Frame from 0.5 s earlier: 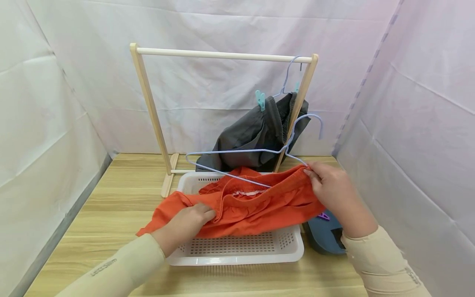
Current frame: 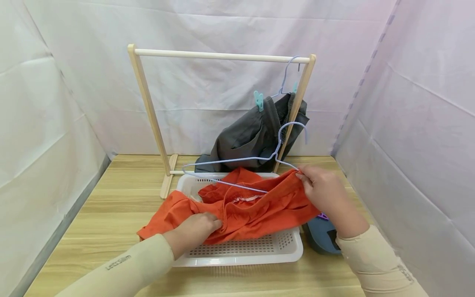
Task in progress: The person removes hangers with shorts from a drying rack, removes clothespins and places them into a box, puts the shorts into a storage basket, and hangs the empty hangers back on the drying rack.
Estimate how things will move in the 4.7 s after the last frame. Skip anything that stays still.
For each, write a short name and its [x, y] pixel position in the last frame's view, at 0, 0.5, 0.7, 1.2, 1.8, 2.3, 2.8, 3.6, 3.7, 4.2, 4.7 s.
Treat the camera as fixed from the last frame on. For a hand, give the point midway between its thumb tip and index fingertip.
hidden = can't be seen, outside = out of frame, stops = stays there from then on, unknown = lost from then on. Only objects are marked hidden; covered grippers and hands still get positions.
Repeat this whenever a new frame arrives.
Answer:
orange shorts: [232, 211] [233, 215] [233, 216] [231, 217] [231, 218] [229, 218] [227, 218] [225, 218] stops
light blue wire hanger: [273, 160] [266, 166] [265, 167] [264, 168] [264, 169] [258, 173] [252, 174] [242, 173] [240, 173] [226, 169] [205, 165]
left hand: [216, 234] [219, 239] [218, 239] [217, 235] [215, 219] [206, 191] [194, 191] [176, 186] [174, 185] [159, 185] [137, 184]
right hand: [299, 175] [293, 178] [292, 179] [291, 179] [291, 180] [285, 183] [280, 183] [270, 183] [269, 183] stops

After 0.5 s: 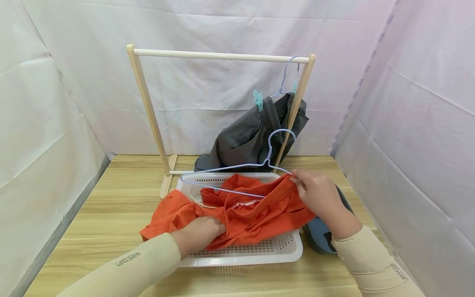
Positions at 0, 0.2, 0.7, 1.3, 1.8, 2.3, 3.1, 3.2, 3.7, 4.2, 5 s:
orange shorts: [232, 215] [232, 216] [230, 217] [231, 218] [228, 218] [227, 218] [224, 218] stops
light blue wire hanger: [266, 166] [264, 167] [263, 168] [263, 169] [258, 173] [251, 174] [241, 173] [239, 173] [225, 169] [204, 166] [197, 166]
left hand: [218, 240] [218, 239] [217, 235] [214, 219] [205, 191] [194, 191] [175, 186] [173, 186] [159, 185] [136, 184] [128, 185]
right hand: [292, 178] [291, 179] [291, 179] [290, 180] [284, 183] [279, 183] [269, 183] [269, 183] [269, 185] [269, 187] [266, 191]

